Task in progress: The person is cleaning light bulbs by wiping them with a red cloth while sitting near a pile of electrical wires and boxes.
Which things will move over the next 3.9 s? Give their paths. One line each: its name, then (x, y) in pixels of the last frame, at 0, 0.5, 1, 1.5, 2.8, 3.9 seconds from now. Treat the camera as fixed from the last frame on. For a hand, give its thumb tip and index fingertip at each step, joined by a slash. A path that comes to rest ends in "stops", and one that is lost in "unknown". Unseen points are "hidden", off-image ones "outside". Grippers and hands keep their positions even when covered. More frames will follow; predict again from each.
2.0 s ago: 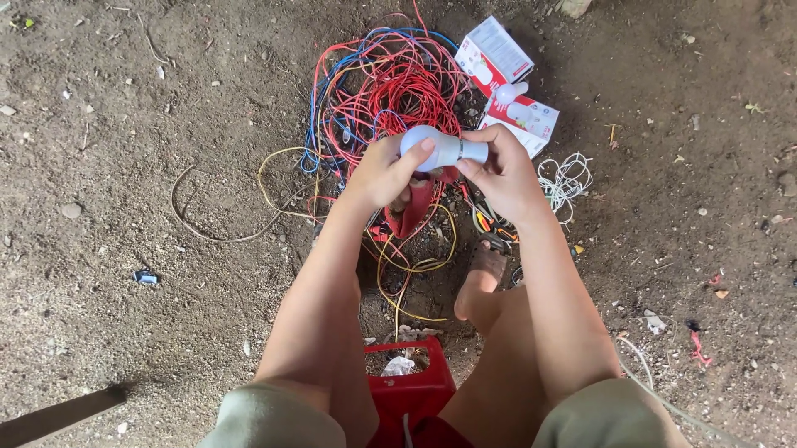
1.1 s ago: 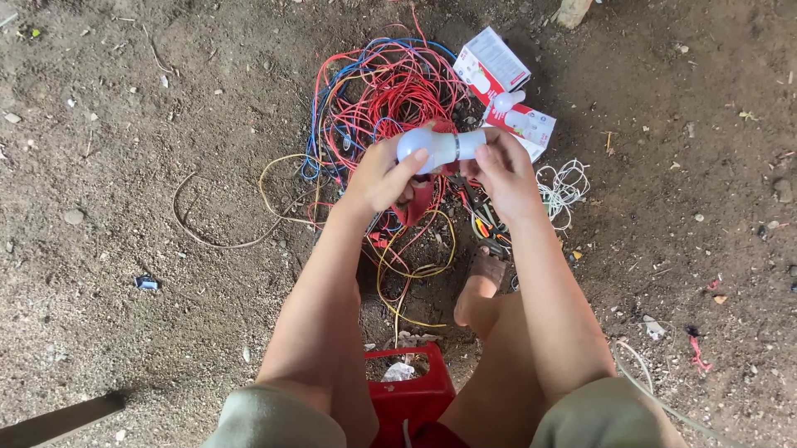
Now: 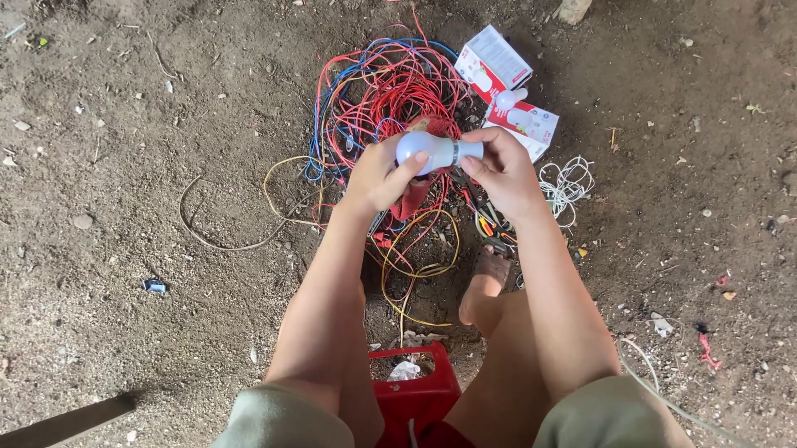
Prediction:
small white plastic bulb socket: (471, 152) (470, 161) (473, 149) (471, 154) (467, 168) (465, 162)
red cloth with teddy bear print: (417, 183) (419, 177) (415, 194) (413, 197) (401, 200) (404, 195)
left hand: (426, 155)/(421, 153) (434, 163)/(422, 154) (429, 149)/(418, 170) (426, 146)/(412, 175) (434, 164)/(417, 170) (426, 163)/(417, 168)
right hand: (463, 158)/(464, 137) (473, 135)/(464, 156) (468, 149)/(467, 132) (468, 147)/(469, 124) (476, 143)/(452, 143) (471, 135)/(457, 151)

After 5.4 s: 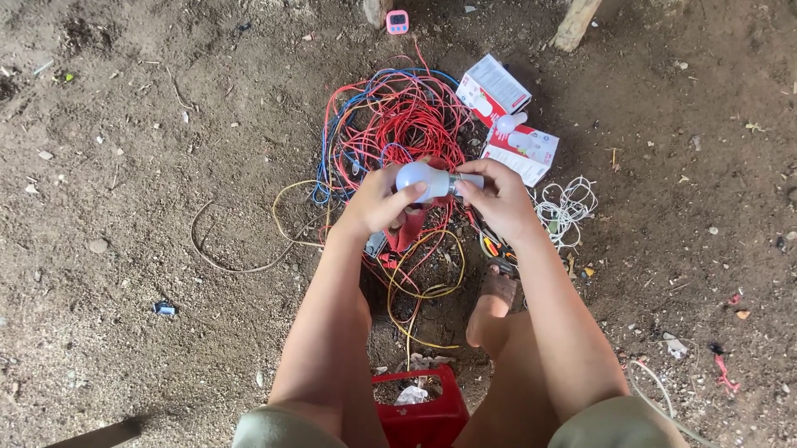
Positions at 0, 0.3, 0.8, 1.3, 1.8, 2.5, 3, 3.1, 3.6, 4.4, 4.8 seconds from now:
white LED light bulb: (425, 182) (424, 183) (424, 183) (420, 176) (418, 176) (315, 199) (308, 209) (312, 208) (402, 171) (423, 180) (433, 159)
small white plastic bulb socket: (470, 183) (472, 184) (469, 184) (483, 168) (589, 168) (549, 143) (541, 137) (540, 139) (541, 150) stops
red cloth with teddy bear print: (408, 220) (408, 220) (407, 221) (408, 216) (411, 208) (333, 198) (326, 200) (329, 200) (441, 187) (438, 208) (489, 150)
left hand: (425, 188)/(423, 192) (424, 188)/(423, 189) (424, 186)/(423, 186) (420, 178)/(418, 186) (421, 177)/(412, 189) (305, 199)/(299, 188) (292, 217)/(291, 197) (303, 221)/(302, 199) (377, 174)/(400, 161) (424, 186)/(406, 142) (429, 174)/(434, 146)
right hand: (456, 183)/(456, 169) (457, 196)/(462, 171) (470, 169)/(457, 182) (477, 172)/(477, 152) (577, 165)/(586, 162) (544, 156)/(553, 149) (538, 154)/(547, 142) (537, 158)/(548, 144) (495, 139)/(500, 128) (424, 201)/(427, 188) (506, 140)/(482, 133)

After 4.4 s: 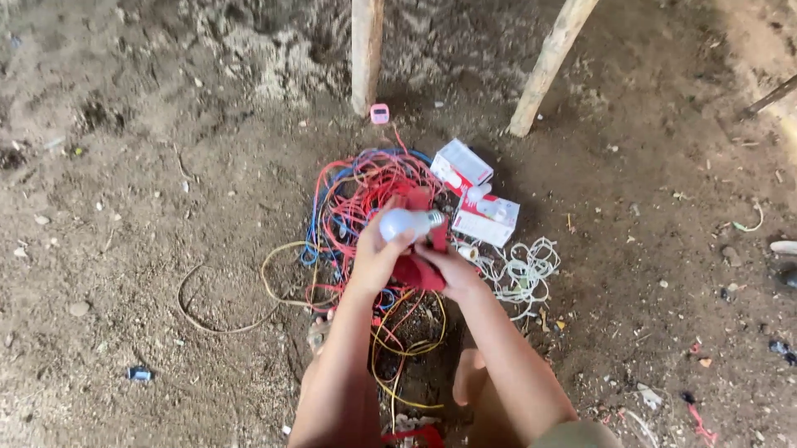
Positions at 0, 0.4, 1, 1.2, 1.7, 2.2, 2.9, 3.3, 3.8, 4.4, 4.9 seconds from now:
white LED light bulb: (407, 225) (414, 209) (417, 214) (392, 200) (437, 220) (443, 219) (423, 214) (428, 215) (426, 216) (406, 209) (393, 212)
red cloth with teddy bear print: (420, 249) (458, 203) (461, 193) (460, 194) (469, 197) (479, 193) (464, 203) (450, 215) (455, 199) (456, 199) (422, 211)
left hand: (408, 228)/(393, 197) (412, 220)/(415, 200) (417, 215)/(412, 213) (384, 200)/(398, 204) (434, 234)/(439, 203) (443, 234)/(434, 202) (428, 226)/(409, 206) (432, 234)/(438, 225) (427, 228)/(413, 212) (419, 219)/(394, 206) (402, 215)/(399, 207)
right hand: (408, 244)/(410, 234) (470, 194)/(452, 190) (499, 181)/(462, 172) (502, 184)/(468, 173) (451, 208)/(467, 195) (450, 208)/(477, 189) (439, 211)/(452, 200) (445, 200)/(431, 209) (423, 218)/(438, 206) (448, 209)/(452, 205) (432, 233)/(431, 236)

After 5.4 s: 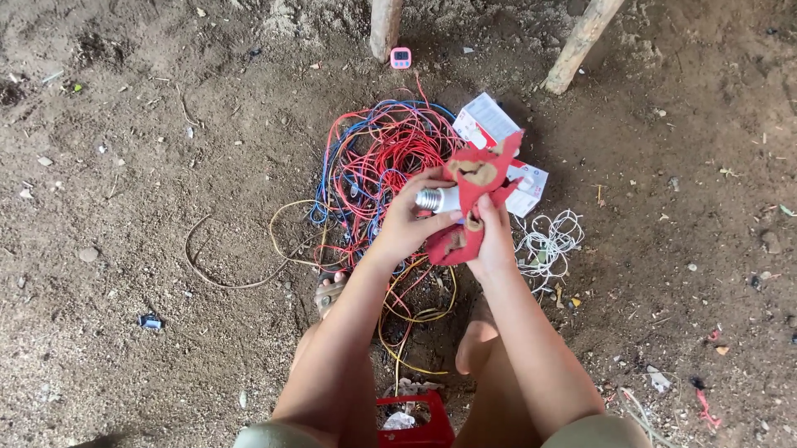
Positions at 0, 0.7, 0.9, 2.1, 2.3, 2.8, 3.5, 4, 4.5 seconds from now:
white LED light bulb: (445, 200) (453, 213) (458, 207) (448, 212) (442, 203) (437, 196) (452, 210) (458, 204) (464, 216)
red cloth with teddy bear print: (474, 195) (482, 195) (494, 189) (491, 186) (477, 195) (475, 198) (486, 191) stops
left hand: (457, 211)/(448, 183) (467, 230)/(457, 194) (464, 224)/(452, 190) (446, 196)/(437, 223) (447, 198)/(435, 213) (446, 211)/(428, 183) (444, 221)/(444, 193) (452, 218)/(459, 196) (468, 221)/(477, 205)
right hand: (479, 193)/(482, 185) (493, 181)/(489, 192) (501, 175)/(493, 189) (484, 181)/(485, 190) (484, 175)/(474, 187) (464, 187)/(471, 189) (476, 180)/(477, 192) (500, 175)/(479, 180) (479, 186)/(488, 186)

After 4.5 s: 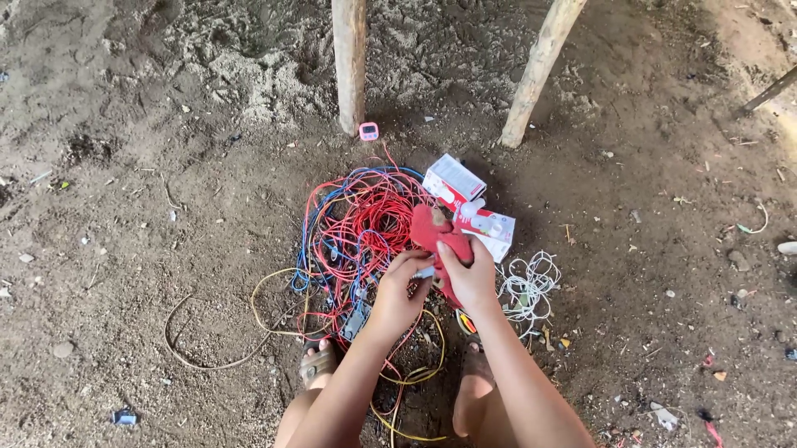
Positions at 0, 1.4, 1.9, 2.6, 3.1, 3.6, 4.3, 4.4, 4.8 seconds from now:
left hand: (429, 275)/(435, 258) (419, 264)/(422, 272) (431, 279)/(415, 261) (423, 279)/(415, 268) (426, 275)/(412, 262) (428, 269)/(423, 265) (412, 256)/(414, 267) (415, 256)/(416, 268) (418, 262)/(407, 252)
right hand: (437, 241)/(446, 240) (451, 237)/(460, 241) (441, 242)/(448, 251) (444, 238)/(451, 251) (447, 232)/(449, 251) (434, 253)/(452, 237) (423, 265)/(435, 247) (418, 265)/(433, 245) (433, 243)/(449, 242)

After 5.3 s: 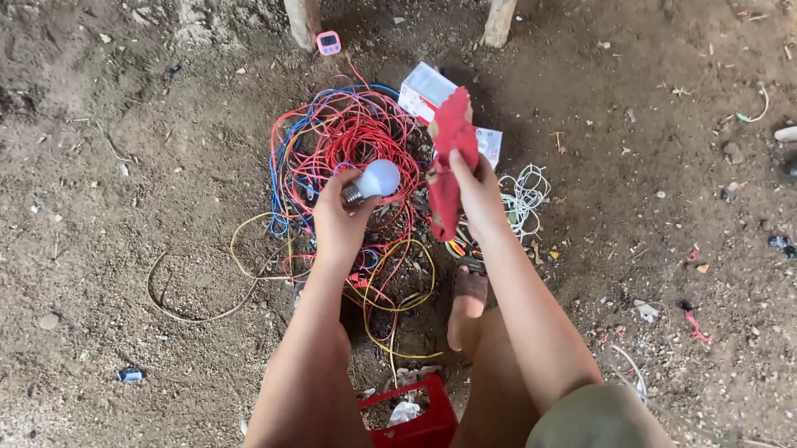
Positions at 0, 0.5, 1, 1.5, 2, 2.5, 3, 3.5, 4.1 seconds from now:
white LED light bulb: (375, 182) (409, 193) (404, 200) (408, 214) (399, 199) (397, 204) (395, 202) (395, 208) (406, 201)
red cloth with teddy bear print: (451, 157) (433, 165) (414, 167) (420, 178) (415, 178) (417, 166) (412, 185) (398, 167) (442, 157)
left hand: (377, 196)/(356, 172) (413, 207)/(400, 183) (401, 204)/(408, 184) (403, 223)/(414, 201) (400, 211)/(391, 194) (407, 209)/(365, 158) (397, 208)/(356, 156) (402, 220)/(388, 200) (389, 216)/(395, 194)
right hand: (446, 150)/(452, 151) (415, 189)/(435, 161) (408, 188)/(425, 160) (408, 176)/(422, 173) (405, 177)/(414, 180) (404, 173)/(430, 160) (401, 181)/(406, 185) (389, 193)/(416, 158) (421, 167)/(445, 153)

